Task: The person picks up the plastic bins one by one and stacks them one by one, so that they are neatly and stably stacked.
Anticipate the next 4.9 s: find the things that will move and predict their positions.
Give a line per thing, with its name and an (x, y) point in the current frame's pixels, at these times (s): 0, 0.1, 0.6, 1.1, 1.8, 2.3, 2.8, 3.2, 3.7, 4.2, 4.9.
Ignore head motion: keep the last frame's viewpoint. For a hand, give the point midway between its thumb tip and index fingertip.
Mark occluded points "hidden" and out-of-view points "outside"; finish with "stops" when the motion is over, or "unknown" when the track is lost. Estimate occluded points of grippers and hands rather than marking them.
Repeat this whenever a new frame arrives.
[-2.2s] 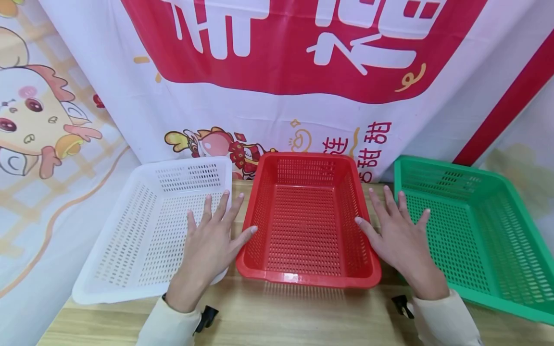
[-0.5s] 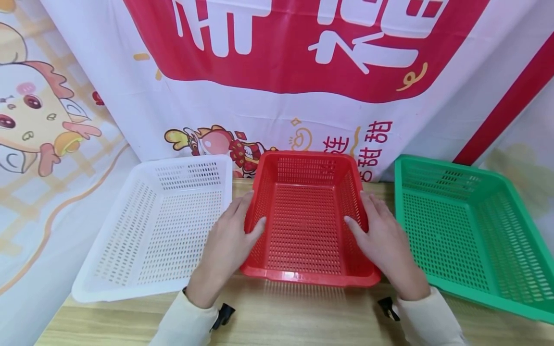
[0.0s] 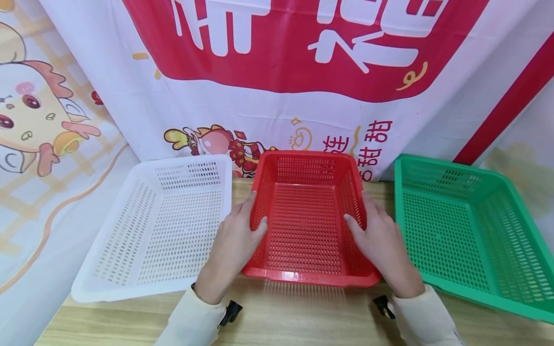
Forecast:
red plastic basket: (306, 219) (306, 219) (307, 219) (308, 220) (307, 216) (301, 211) (277, 203) (240, 201) (186, 202) (157, 203) (158, 207)
left hand: (258, 205) (257, 205) (257, 207) (253, 208) (249, 207) (239, 202) (206, 194) (159, 192) (98, 194) (62, 195) (80, 202)
right hand: (349, 205) (349, 204) (349, 204) (353, 203) (356, 199) (358, 190) (343, 180) (310, 175) (262, 174) (233, 179) (223, 190)

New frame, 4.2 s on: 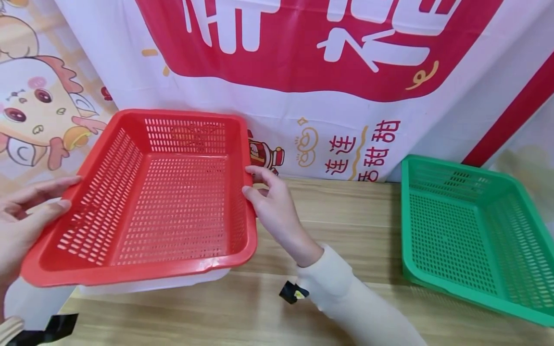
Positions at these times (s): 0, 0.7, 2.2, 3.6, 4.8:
red plastic basket: (164, 199) (165, 203) (174, 220) (174, 222) (200, 220)
white plastic basket: (160, 283) (160, 283) (160, 283) (163, 287) (188, 288)
left hand: (73, 189) (89, 196) (103, 216) (102, 220) (132, 219)
right hand: (239, 177) (229, 187) (224, 201) (224, 200) (249, 202)

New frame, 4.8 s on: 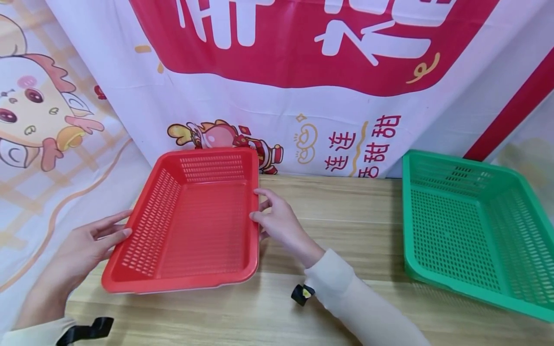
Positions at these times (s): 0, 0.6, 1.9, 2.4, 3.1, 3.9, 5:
red plastic basket: (197, 220) (233, 217) (264, 213) stops
white plastic basket: (186, 289) (223, 286) (258, 279) stops
left hand: (128, 220) (169, 214) (203, 205) (206, 208) (228, 210) (296, 220) (371, 223)
right hand: (248, 201) (283, 202) (316, 200) (321, 204) (341, 201) (394, 204) (467, 211)

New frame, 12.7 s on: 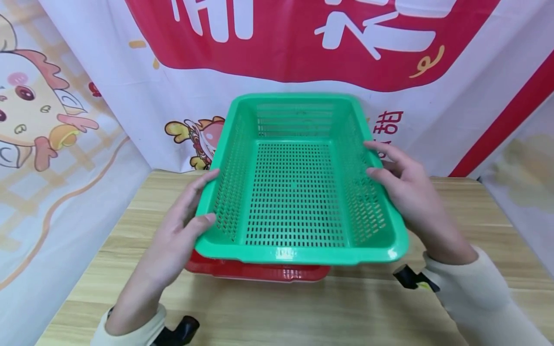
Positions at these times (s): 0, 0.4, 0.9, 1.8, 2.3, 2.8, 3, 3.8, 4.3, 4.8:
green plastic basket: (296, 183) (274, 184) (266, 191) (266, 198) (266, 199) (265, 201) (265, 202) (265, 208) stops
left hand: (210, 189) (188, 191) (185, 197) (194, 206) (194, 210) (193, 212) (193, 213) (192, 219) stops
right hand: (359, 154) (338, 157) (325, 169) (320, 181) (318, 184) (317, 187) (317, 188) (317, 193) stops

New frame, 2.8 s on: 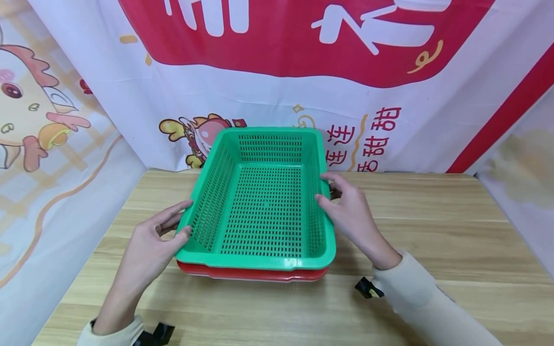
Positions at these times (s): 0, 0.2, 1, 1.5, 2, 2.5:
left hand: (189, 212) (189, 213) (188, 219) (188, 221) stops
right hand: (315, 185) (315, 186) (315, 191) (316, 191) (317, 192) (324, 194)

